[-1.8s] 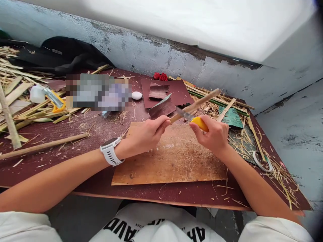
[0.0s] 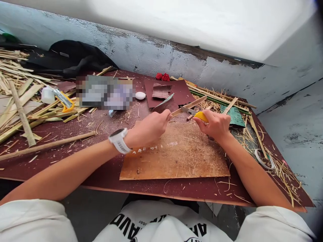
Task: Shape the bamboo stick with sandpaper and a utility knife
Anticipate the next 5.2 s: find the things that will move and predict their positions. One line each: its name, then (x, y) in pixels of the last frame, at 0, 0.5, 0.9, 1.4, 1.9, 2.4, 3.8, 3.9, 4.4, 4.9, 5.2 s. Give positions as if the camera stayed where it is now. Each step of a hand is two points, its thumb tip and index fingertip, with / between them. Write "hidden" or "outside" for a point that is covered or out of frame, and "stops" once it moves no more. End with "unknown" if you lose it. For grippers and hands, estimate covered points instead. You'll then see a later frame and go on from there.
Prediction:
flat bamboo stick: (188, 106) (189, 103) (205, 100) (209, 98) (199, 106) (193, 108) (190, 101) (184, 97) (195, 107) (195, 111) (194, 108)
yellow utility knife: (199, 116) (223, 109) (200, 121) (200, 122) (199, 120) (201, 116) (203, 113) (215, 108) (200, 120) (201, 120) (202, 116)
left hand: (170, 116)/(168, 122) (167, 115)/(165, 122) (179, 120)/(182, 123) (181, 124)/(187, 120) (171, 120)/(169, 125) (168, 114)/(167, 121) (169, 110)/(167, 116) (165, 108)/(163, 113) (171, 118)/(168, 125) (172, 121)/(169, 127) (173, 117)/(170, 121)
right hand: (193, 119)/(202, 117) (214, 109)/(220, 112) (193, 125)/(197, 122) (194, 126)/(200, 127) (191, 122)/(203, 124) (194, 118)/(206, 119) (199, 114)/(210, 116) (206, 110)/(216, 114) (192, 123)/(204, 125) (192, 123)/(204, 124) (195, 118)/(206, 120)

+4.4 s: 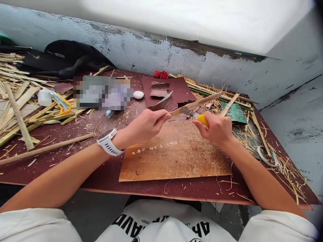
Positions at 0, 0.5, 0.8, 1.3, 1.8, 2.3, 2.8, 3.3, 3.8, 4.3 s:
flat bamboo stick: (194, 105) (195, 109) (194, 105) (193, 107) (191, 106) (188, 106) (191, 111) (192, 108) (189, 108) (195, 105)
right hand: (192, 122)/(205, 123) (192, 122)/(205, 122) (195, 116)/(207, 118) (195, 116)/(207, 118) (196, 116)/(207, 117) (196, 118)/(206, 121) (191, 122)/(203, 122) (194, 119)/(206, 119) (194, 119)/(207, 119) (192, 121)/(201, 125)

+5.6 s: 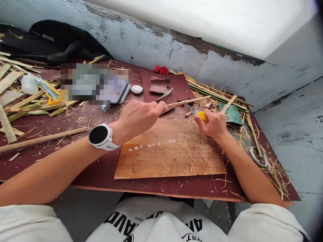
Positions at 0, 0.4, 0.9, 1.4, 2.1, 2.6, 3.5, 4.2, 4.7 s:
flat bamboo stick: (187, 101) (191, 102) (197, 109) (194, 108) (196, 100) (202, 102) (193, 104) (195, 104) (193, 110)
yellow utility knife: (201, 115) (201, 118) (198, 119) (204, 115) (208, 111) (204, 116) (204, 113) (199, 115) (201, 115)
left hand: (163, 110)/(158, 112) (166, 114)/(164, 118) (171, 120)/(167, 126) (170, 115)/(168, 122) (169, 111)/(166, 113) (172, 118)/(171, 117) (168, 112)/(165, 115) (171, 118)/(169, 122) (169, 117)/(167, 124)
right hand: (194, 117)/(204, 121) (192, 119)/(205, 126) (189, 120)/(202, 124) (194, 117)/(210, 120) (198, 113)/(211, 118) (194, 117)/(206, 123) (194, 114)/(207, 118) (191, 116)/(203, 121) (192, 118)/(207, 119)

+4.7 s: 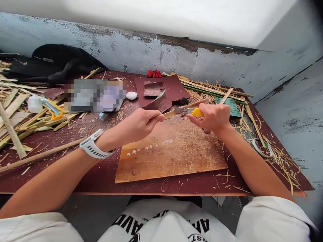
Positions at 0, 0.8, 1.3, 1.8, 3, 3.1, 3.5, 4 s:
flat bamboo stick: (185, 108) (185, 96) (180, 89) (180, 84) (173, 87) (172, 89) (170, 95) (182, 101)
yellow utility knife: (196, 112) (199, 109) (198, 104) (209, 99) (190, 106) (197, 100) (195, 95) (199, 104)
left hand: (162, 118)/(161, 124) (163, 113)/(163, 123) (164, 111)/(161, 117) (161, 108)/(165, 110) (159, 108)/(160, 115) (159, 109)/(159, 116) (159, 111)/(160, 117) (166, 117)/(169, 122)
right hand: (187, 116)/(203, 115) (189, 113)/(203, 113) (193, 111)/(199, 101) (208, 98)/(208, 102) (191, 107)/(191, 108) (195, 103)/(196, 107) (198, 103)/(197, 103) (201, 109)/(198, 109)

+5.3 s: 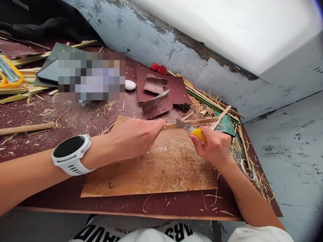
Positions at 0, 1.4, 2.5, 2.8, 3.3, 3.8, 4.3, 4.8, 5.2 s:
flat bamboo stick: (192, 123) (194, 107) (204, 114) (208, 116) (197, 115) (196, 113) (201, 117) (198, 115) (195, 117)
yellow utility knife: (197, 133) (201, 126) (199, 135) (200, 136) (200, 129) (211, 125) (199, 133) (202, 129) (198, 131)
left hand: (154, 131)/(156, 132) (166, 124)/(163, 130) (178, 137)/(183, 127) (179, 140)/(185, 129) (182, 134)/(183, 132) (173, 129)/(177, 127) (167, 134)/(179, 129) (154, 127)/(168, 120) (167, 130)/(168, 134)
right hand: (190, 135)/(201, 137) (193, 129)/(202, 131) (190, 138)/(199, 145) (190, 136)/(199, 147) (188, 129)/(202, 136) (205, 123)/(213, 136) (187, 132)/(201, 140) (190, 129)/(203, 134) (188, 131)/(200, 137)

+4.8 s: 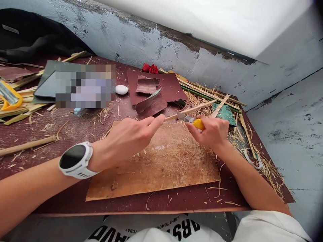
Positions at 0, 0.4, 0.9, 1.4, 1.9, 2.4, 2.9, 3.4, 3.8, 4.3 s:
flat bamboo stick: (190, 110) (186, 113) (189, 119) (187, 121) (183, 121) (174, 106) (155, 109) (152, 104) (183, 97) (200, 117)
yellow utility knife: (197, 123) (193, 126) (193, 128) (194, 127) (195, 125) (204, 121) (198, 123) (185, 139) (197, 126) (213, 119)
left hand: (148, 128)/(161, 119) (159, 129)/(162, 132) (156, 134)/(168, 130) (159, 132)/(161, 137) (154, 131)/(155, 136) (147, 108)/(146, 111) (145, 98)/(141, 93) (171, 131)/(173, 132) (167, 125)/(163, 133) (173, 143)/(165, 153)
right hand: (185, 124)/(200, 128) (182, 127)/(197, 131) (182, 130)/(196, 132) (183, 130)/(201, 131) (184, 129)/(202, 128) (191, 123)/(207, 104) (185, 125)/(193, 131) (172, 141)/(175, 145) (186, 129)/(188, 130) (200, 116)/(202, 125)

